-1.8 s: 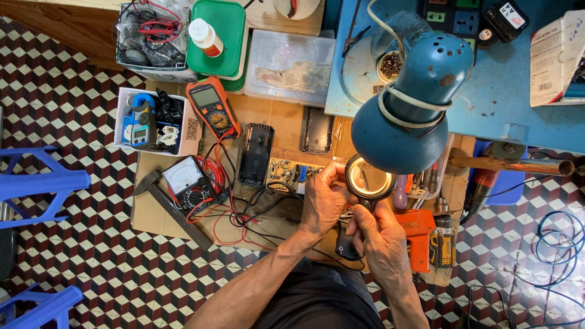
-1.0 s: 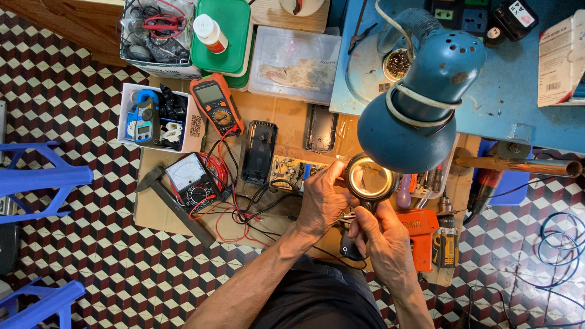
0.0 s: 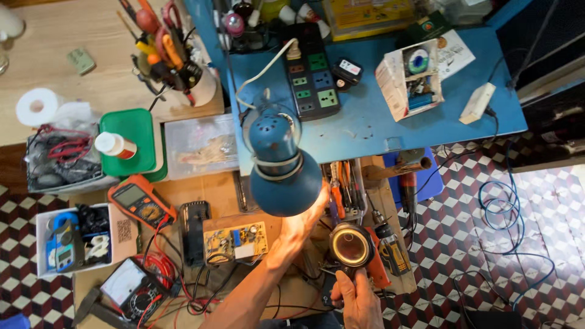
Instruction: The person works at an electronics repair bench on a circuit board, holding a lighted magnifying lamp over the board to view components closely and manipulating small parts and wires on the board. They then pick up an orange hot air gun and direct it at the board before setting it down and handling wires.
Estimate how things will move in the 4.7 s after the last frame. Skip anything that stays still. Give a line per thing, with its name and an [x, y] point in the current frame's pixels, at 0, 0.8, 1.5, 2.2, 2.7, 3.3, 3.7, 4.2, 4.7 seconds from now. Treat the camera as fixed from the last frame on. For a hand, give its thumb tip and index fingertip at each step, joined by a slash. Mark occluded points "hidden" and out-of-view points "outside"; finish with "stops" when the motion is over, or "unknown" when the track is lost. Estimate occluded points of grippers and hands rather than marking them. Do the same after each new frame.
black magnifying glass with clip stand: [351, 247] [341, 264] [399, 251] [365, 269] [325, 270] [309, 268] [324, 250] [321, 221] [312, 214]
left hand: [326, 187]/[324, 187] [349, 157]/[348, 154] [331, 141]/[326, 140] [173, 265]/[177, 255] [213, 310]/[217, 297] [243, 295]/[242, 281] [280, 270]/[289, 257] [288, 220]/[294, 210] [292, 219]/[293, 207]
right hand: [343, 274]/[341, 268] [341, 282]/[348, 265] [389, 277]/[379, 282] [357, 297]/[355, 300] [322, 302]/[320, 306] [310, 299]/[309, 300] [320, 280]/[317, 279] [317, 250]/[313, 255] [311, 242]/[307, 242]

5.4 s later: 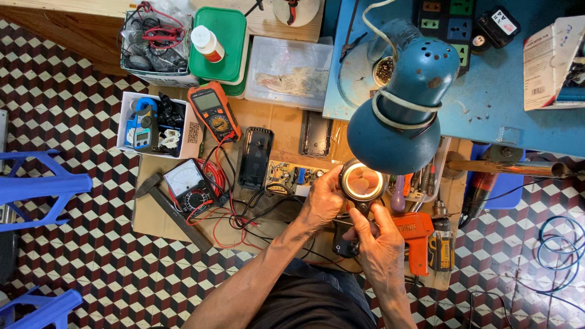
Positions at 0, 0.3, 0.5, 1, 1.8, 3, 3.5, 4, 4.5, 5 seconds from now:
black magnifying glass with clip stand: [363, 182] [361, 186] [361, 188] [361, 190] stops
left hand: [356, 191]/[363, 171] [360, 187]/[362, 174] [360, 187]/[362, 176] [359, 192]/[360, 177] [361, 195]/[363, 180] [361, 194]/[364, 181] [360, 192]/[366, 180] [351, 193]/[363, 180] [348, 192]/[361, 186] [347, 188]/[361, 187]
right hand: [354, 211]/[353, 215] [351, 217]/[351, 212] [350, 218]/[351, 211] [349, 220]/[350, 215] stops

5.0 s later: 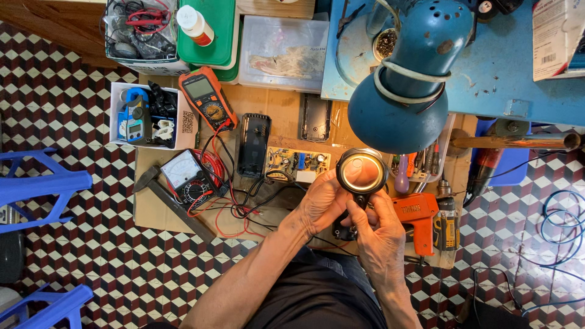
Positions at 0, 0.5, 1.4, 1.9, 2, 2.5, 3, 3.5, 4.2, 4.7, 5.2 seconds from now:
black magnifying glass with clip stand: [361, 172] [359, 171] [358, 174] [362, 176] [362, 176] [362, 178] [364, 177] [425, 207] [431, 228] [429, 229] [403, 234]
left hand: [349, 168]/[363, 167] [348, 171]/[359, 169] [346, 168]/[361, 168] [348, 169]/[361, 173] [348, 169]/[361, 174] [349, 169]/[363, 175] [353, 172]/[367, 177] [413, 149]/[414, 142] [427, 95]/[426, 79] [356, 244]/[359, 239] [332, 169]/[336, 155]
right hand: [352, 204]/[355, 188] [350, 204]/[353, 187] [350, 205]/[355, 187] [352, 208]/[359, 189] [351, 208]/[359, 188] [352, 209]/[359, 191] [354, 208]/[359, 190] [400, 230]/[410, 216] [411, 250]/[415, 241] [410, 252]/[404, 248] [390, 264]/[394, 251]

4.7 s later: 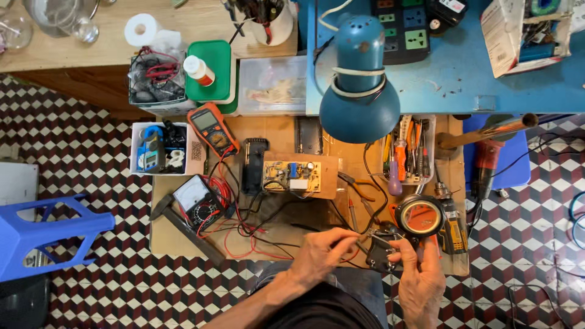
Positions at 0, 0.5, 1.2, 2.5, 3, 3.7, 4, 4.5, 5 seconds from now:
black magnifying glass with clip stand: [420, 218] [394, 223] [405, 226] [380, 176] [376, 167] [339, 164] stops
left hand: [351, 238]/[354, 234] [323, 172]/[323, 158] [326, 174]/[324, 169] [332, 172]/[337, 164] [337, 168]/[341, 160] [333, 159]/[339, 154] [338, 167]/[338, 152] [337, 166]/[339, 154] [333, 161]/[340, 153]
right hand: [404, 242]/[401, 240] [385, 253]/[389, 243] [391, 254]/[392, 247] [374, 205]/[372, 201] [369, 198]/[368, 191] [338, 194]/[343, 180] [338, 194]/[344, 182] [339, 196]/[343, 186] [339, 197]/[345, 187]

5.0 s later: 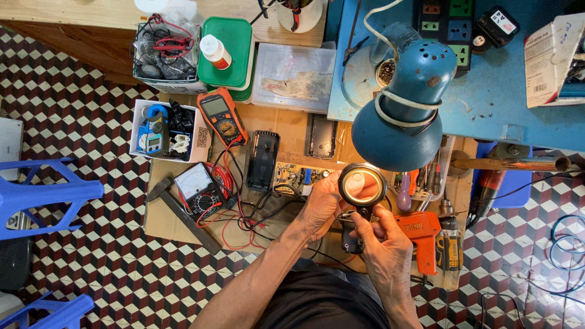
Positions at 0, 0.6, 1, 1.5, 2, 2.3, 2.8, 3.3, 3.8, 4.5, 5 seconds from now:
left hand: [356, 181]/[362, 171] [348, 176]/[359, 167] [347, 179]/[357, 169] [349, 185]/[358, 179] [347, 186]/[358, 178] [348, 186]/[358, 179] [350, 185]/[359, 178] [351, 184]/[361, 179] [353, 183]/[366, 180] stops

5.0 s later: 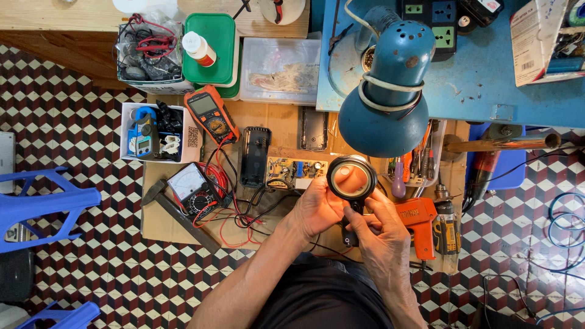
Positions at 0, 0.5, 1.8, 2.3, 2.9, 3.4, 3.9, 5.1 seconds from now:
left hand: [342, 170]/[356, 167] [342, 175]/[354, 169] [339, 170]/[354, 167] [340, 171]/[354, 168] [340, 177]/[352, 170] [343, 174]/[353, 162] [349, 176]/[359, 164] [350, 180]/[357, 173]

